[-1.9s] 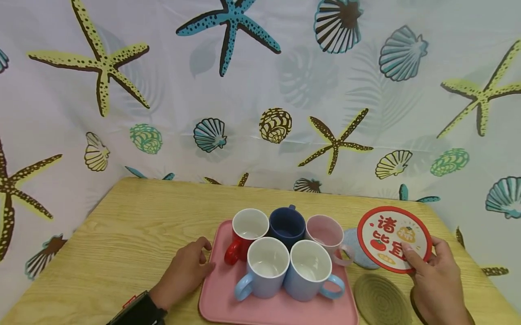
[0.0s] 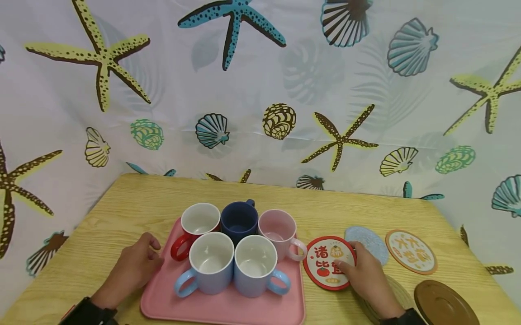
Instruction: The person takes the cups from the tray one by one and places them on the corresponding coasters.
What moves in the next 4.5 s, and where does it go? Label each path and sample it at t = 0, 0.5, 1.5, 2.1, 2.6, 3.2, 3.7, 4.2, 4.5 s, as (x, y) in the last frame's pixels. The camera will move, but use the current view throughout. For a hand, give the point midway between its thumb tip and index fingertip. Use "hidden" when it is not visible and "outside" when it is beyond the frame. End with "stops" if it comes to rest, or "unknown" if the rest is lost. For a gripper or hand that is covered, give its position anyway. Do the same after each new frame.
red-rimmed round coaster: (330, 263) (327, 275) stops
red mug: (199, 227) (199, 227) (191, 229) (208, 229) (288, 297) (328, 293) (339, 263) (330, 260) (330, 262)
left hand: (167, 248) (168, 248) (183, 230) (198, 231) (266, 288) (269, 287) (214, 252) (207, 242) (208, 234)
right hand: (339, 248) (347, 250) (347, 237) (308, 230) (282, 270) (318, 275) (336, 253) (330, 252) (329, 249)

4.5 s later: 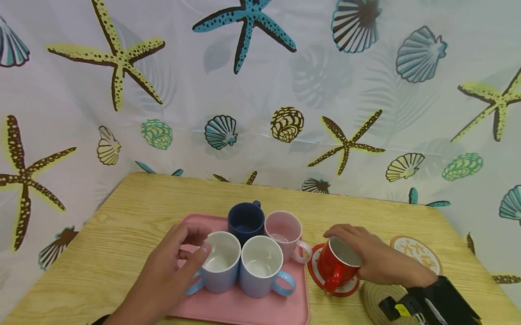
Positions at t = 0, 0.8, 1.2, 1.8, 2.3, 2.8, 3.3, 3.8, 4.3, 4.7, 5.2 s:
red mug: (339, 262) (359, 264) stops
navy blue mug: (246, 220) (251, 219) (251, 220) (245, 219) (250, 202) (287, 258) (326, 230) (384, 212) (386, 232) (384, 236) (384, 239)
left hand: (217, 232) (251, 214) (252, 217) (248, 216) (254, 195) (294, 254) (286, 222) (236, 211) (225, 216) (229, 217) (232, 219)
right hand: (335, 252) (331, 254) (331, 254) (329, 252) (326, 232) (313, 258) (360, 242) (408, 227) (403, 241) (403, 246) (398, 250)

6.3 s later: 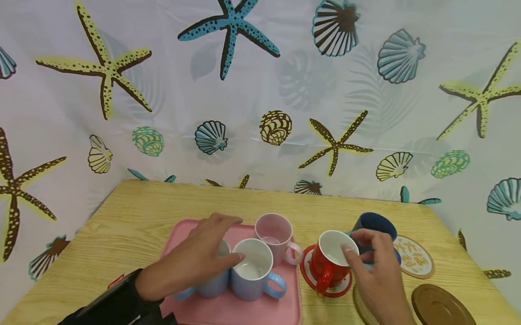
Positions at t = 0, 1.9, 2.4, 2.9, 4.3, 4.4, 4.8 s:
light blue mug: (252, 269) (279, 238) (371, 195) (432, 220) (411, 239) stops
left hand: (247, 233) (179, 278) stops
right hand: (344, 235) (313, 253) (411, 219) (458, 237) (433, 250) unknown

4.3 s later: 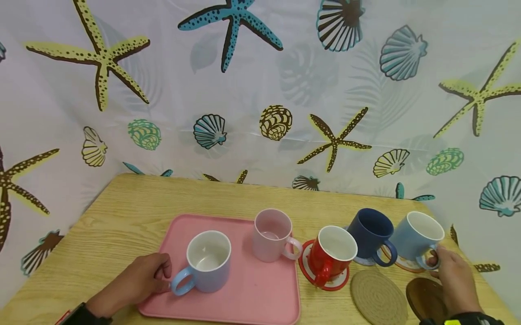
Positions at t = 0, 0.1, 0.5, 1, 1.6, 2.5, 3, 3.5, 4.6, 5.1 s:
pink mug: (272, 235) (272, 235) (272, 235) (272, 235) (268, 238) (322, 213) (397, 247) (392, 272) (394, 285) (393, 285)
pink tray: (223, 267) (223, 267) (223, 267) (223, 267) (223, 267) (223, 267) (223, 267) (223, 267) (233, 266) (234, 266)

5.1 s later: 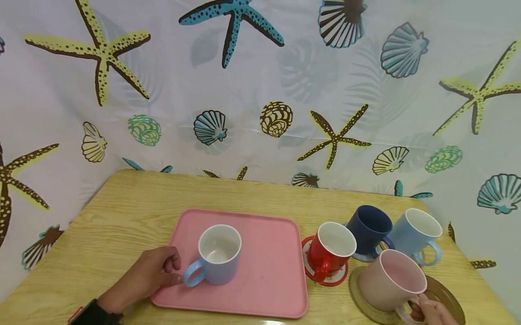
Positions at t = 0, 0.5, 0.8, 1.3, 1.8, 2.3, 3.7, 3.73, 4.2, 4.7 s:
light blue mug: (220, 255) (220, 255) (220, 255) (220, 255) (211, 254) (228, 255) (293, 230) (296, 230) (337, 221) hidden

